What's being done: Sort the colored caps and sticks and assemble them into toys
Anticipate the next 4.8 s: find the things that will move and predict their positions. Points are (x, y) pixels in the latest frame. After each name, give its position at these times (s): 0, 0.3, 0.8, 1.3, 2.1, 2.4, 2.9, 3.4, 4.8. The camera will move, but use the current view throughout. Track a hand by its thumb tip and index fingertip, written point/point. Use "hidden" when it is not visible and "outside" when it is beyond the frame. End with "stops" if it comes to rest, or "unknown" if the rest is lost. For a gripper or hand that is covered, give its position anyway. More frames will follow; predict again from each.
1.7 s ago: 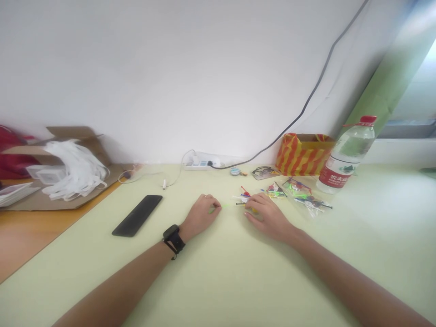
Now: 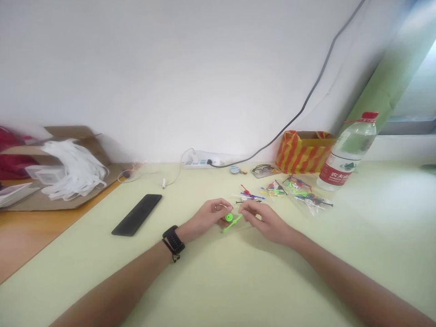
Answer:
green round cap: (229, 217) (233, 218) (234, 216) (235, 215) (233, 213) (233, 208) (233, 210) (229, 202) (219, 196)
green plastic stick: (232, 223) (231, 223) (236, 217) (237, 214) (232, 218) (235, 217) (234, 210) (229, 202) (219, 196)
red cap-and-stick toy: (247, 192) (247, 192) (247, 192) (247, 192) (247, 192) (247, 192) (247, 192) (247, 192) (226, 220)
black cap-and-stick toy: (244, 203) (244, 203) (244, 203) (244, 203) (244, 203) (244, 203) (244, 203) (244, 203) (236, 230)
white cap-and-stick toy: (243, 196) (243, 196) (243, 196) (243, 196) (243, 196) (243, 196) (243, 196) (243, 196) (229, 232)
left hand: (234, 208)/(232, 213) (235, 211)/(239, 218) (238, 223)/(239, 217) (235, 216)/(232, 217) (234, 214)/(232, 214) (233, 212)/(232, 208) (234, 211)/(233, 207) (228, 200)/(229, 204) (221, 199)/(216, 198)
right hand: (243, 212)/(242, 219) (242, 211)/(241, 214) (244, 211)/(241, 214) (244, 211)/(241, 213) (247, 211)/(243, 205) (246, 215)/(239, 197) (253, 199)/(263, 223) (244, 210)/(257, 225) (238, 236)/(224, 230)

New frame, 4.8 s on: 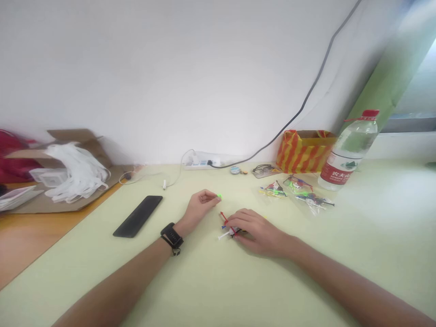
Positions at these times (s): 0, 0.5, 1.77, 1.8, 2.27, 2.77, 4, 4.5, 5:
green round cap: (219, 197) (227, 208) (232, 217) (232, 217) (234, 214) stops
green plastic stick: (219, 197) hidden (234, 217) (234, 217) (233, 214) (238, 218) stops
black cap-and-stick toy: (236, 231) (240, 227) (246, 221) (246, 221) (247, 216) (247, 221) stops
white cap-and-stick toy: (229, 233) (232, 230) (230, 223) (230, 223) (234, 221) (233, 224) (228, 227) stops
clear plastic bag: hidden hidden hidden hidden hidden hidden (231, 161) (237, 162) (247, 166)
left hand: (221, 200)/(216, 199) (227, 211)/(229, 207) (236, 233)/(238, 207) (235, 233)/(237, 206) (237, 232)/(239, 212) (236, 232)/(241, 216) unknown
right hand: (238, 237)/(224, 231) (238, 236)/(233, 205) (240, 232)/(236, 202) (240, 231)/(236, 201) (243, 224)/(238, 215) (240, 231)/(241, 224) (237, 167)/(237, 162) (244, 156)/(241, 155) (255, 158)/(255, 159)

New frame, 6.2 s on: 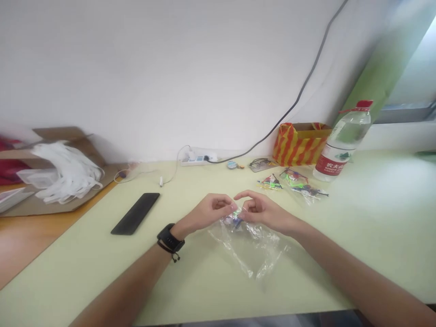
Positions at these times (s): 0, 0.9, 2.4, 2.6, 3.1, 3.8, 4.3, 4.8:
clear plastic bag: (249, 245) (233, 198) (227, 206) (227, 205) (234, 207) (240, 209) stops
left hand: (238, 209)/(237, 214) (211, 178)/(211, 184) (207, 176)/(224, 176) (210, 177)/(228, 178) (213, 180)/(233, 187) (218, 184)/(241, 196) (219, 186)/(233, 181) (213, 182)/(221, 173)
right hand: (238, 217)/(235, 204) (256, 188)/(258, 185) (239, 256)/(225, 207) (238, 267)/(221, 210) (237, 269)/(226, 204) (233, 270)/(226, 201) (234, 270)/(224, 206) (236, 273)/(219, 216)

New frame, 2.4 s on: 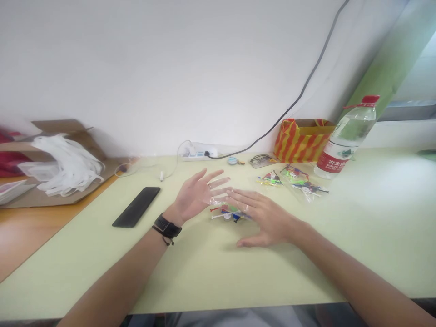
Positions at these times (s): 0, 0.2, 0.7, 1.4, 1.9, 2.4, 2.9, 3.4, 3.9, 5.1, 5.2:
clear plastic bag: (227, 200) (227, 199) (234, 201) (240, 203) (241, 204) (239, 204) (246, 213) (241, 222) (228, 199) (208, 184) (209, 182)
left hand: (208, 170)/(224, 171) (210, 172)/(228, 173) (213, 174)/(233, 181) (218, 178)/(241, 190) (219, 180)/(233, 176) (213, 175)/(222, 167) (253, 236)/(261, 200) (247, 243)/(262, 209) (227, 209)/(236, 184) (208, 180)/(213, 171) (210, 182)/(213, 171)
right hand: (239, 248)/(225, 201) (237, 259)/(221, 204) (236, 261)/(226, 198) (232, 262)/(226, 195) (233, 262)/(224, 200) (235, 265)/(219, 209) (234, 266)/(223, 214) (237, 282)/(222, 238) (249, 205)/(236, 205) (247, 206)/(239, 208) (247, 204)/(239, 204)

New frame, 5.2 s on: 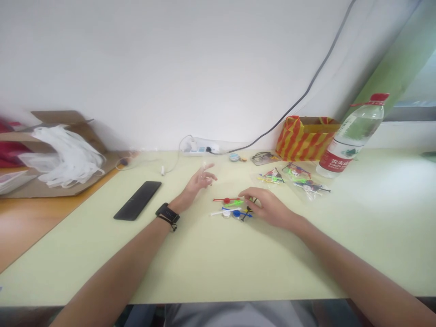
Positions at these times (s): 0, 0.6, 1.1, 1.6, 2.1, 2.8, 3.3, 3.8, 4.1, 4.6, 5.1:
green round cap: (237, 203) (262, 178) (255, 179) (246, 189) (239, 184) (220, 189) (206, 173) (199, 174) (210, 180) (212, 181) (215, 182)
green plastic stick: (237, 203) (262, 178) (256, 179) (247, 189) (242, 183) (218, 189) (207, 171) (200, 174) (210, 180) (212, 180) (215, 181)
red cap-and-stick toy: (227, 201) (227, 201) (227, 201) (227, 201) (227, 201) (227, 201) (227, 201) (234, 179) (238, 163) (230, 163) (228, 177)
clear plastic bag: (211, 177) (228, 185) (233, 186) (235, 187) (234, 187) (221, 182) (209, 172) (206, 174) (216, 177) (222, 177) (223, 178)
left hand: (211, 178)/(215, 167) (226, 200)/(225, 175) (227, 208)/(230, 177) (230, 206)/(233, 178) (228, 205)/(233, 181) (207, 172)/(226, 176) (194, 161)/(214, 171) (210, 174)/(205, 171) (220, 186)/(217, 177) (221, 185)/(219, 178) (222, 185)/(221, 179)
right hand: (248, 201)/(239, 200) (269, 169)/(270, 168) (266, 171)/(265, 172) (255, 181)/(258, 179) (253, 184)/(251, 178) (240, 164)/(238, 166) (236, 152)/(233, 150) (225, 196)/(218, 195) (234, 154)/(238, 155) (231, 148)/(235, 154) (228, 167)/(232, 170)

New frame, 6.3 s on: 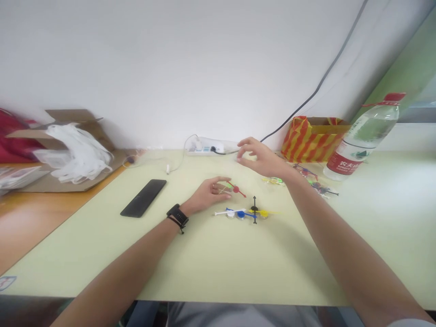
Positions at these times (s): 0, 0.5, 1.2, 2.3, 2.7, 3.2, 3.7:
green round cap: (228, 185) (230, 187) (213, 177) (222, 190) (222, 191) (224, 191) (226, 191)
green plastic stick: (228, 185) (230, 187) (213, 177) (223, 189) (224, 189) (225, 191) (228, 190)
red cap-and-stick toy: (236, 189) (235, 192) (220, 181) (228, 193) (228, 192) (230, 193) (231, 195)
black cap-and-stick toy: (255, 209) (255, 209) (255, 208) (247, 145) (236, 145) (237, 164) (236, 186)
clear plastic bag: (233, 183) (233, 185) (218, 175) (229, 184) stops
left hand: (232, 198)/(233, 180) (235, 197)/(236, 190) (221, 178)/(215, 177) (232, 196)/(231, 191) (233, 198)/(232, 190) (235, 199)/(235, 196) (235, 198)/(235, 194)
right hand: (239, 160)/(239, 162) (228, 168)/(224, 168) (263, 216)/(253, 208) (246, 143)/(251, 146) (238, 144)/(243, 146) (239, 167)/(239, 170) (242, 164)/(229, 166)

